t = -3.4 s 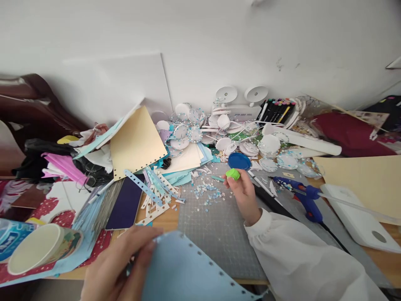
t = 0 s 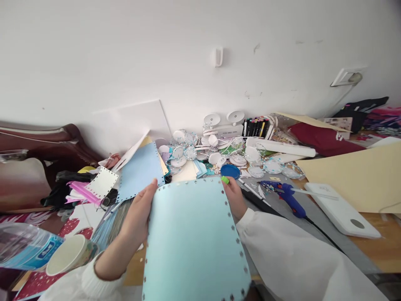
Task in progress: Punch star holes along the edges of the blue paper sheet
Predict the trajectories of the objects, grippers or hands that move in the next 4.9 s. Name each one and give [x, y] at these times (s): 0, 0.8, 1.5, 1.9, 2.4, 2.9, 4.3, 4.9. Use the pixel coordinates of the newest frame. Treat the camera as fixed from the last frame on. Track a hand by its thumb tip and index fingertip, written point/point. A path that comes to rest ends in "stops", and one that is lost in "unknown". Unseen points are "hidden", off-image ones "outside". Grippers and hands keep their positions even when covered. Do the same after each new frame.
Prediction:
light turquoise paper sheet with star holes: [193, 241] [208, 263] [215, 264] [224, 263] [225, 263] [223, 259] [225, 262] [226, 269]
left hand: [160, 181]/[160, 192] [179, 209]/[172, 224] [189, 210]/[188, 220] [191, 221]/[197, 221] [189, 229]/[194, 228] [198, 234]/[203, 219] [198, 245]/[206, 226] [203, 246]/[210, 224]
right hand: [221, 181]/[222, 184] [219, 186]/[217, 179] [211, 224]/[209, 218] [213, 213]/[210, 219] [213, 222]/[212, 225] [219, 235]/[206, 224] [235, 238]/[222, 221] [235, 245]/[218, 229]

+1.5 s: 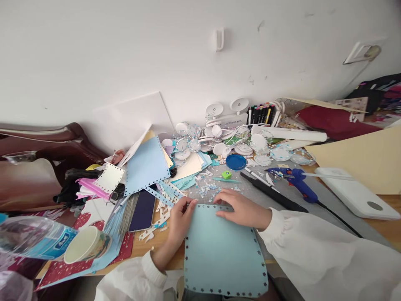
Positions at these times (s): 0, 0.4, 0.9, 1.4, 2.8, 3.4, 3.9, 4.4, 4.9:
light turquoise paper sheet with star holes: [224, 251] [233, 251] [233, 250] [231, 249] [232, 248] [233, 251] [221, 256] [217, 253] [217, 244]
left hand: [195, 200]/[195, 209] [198, 211]/[204, 211] [197, 218]/[201, 217] [205, 222]/[210, 208] [206, 233]/[214, 215] [211, 234]/[217, 213] [201, 239]/[206, 215] [211, 239]/[217, 214] [217, 237]/[216, 211]
right hand: [219, 212]/[216, 207] [220, 202]/[217, 208] [220, 210]/[219, 214] [227, 223]/[214, 213] [243, 225]/[230, 209] [243, 232]/[226, 217] [258, 222]/[243, 214] [231, 214]/[227, 216] [233, 213]/[229, 219]

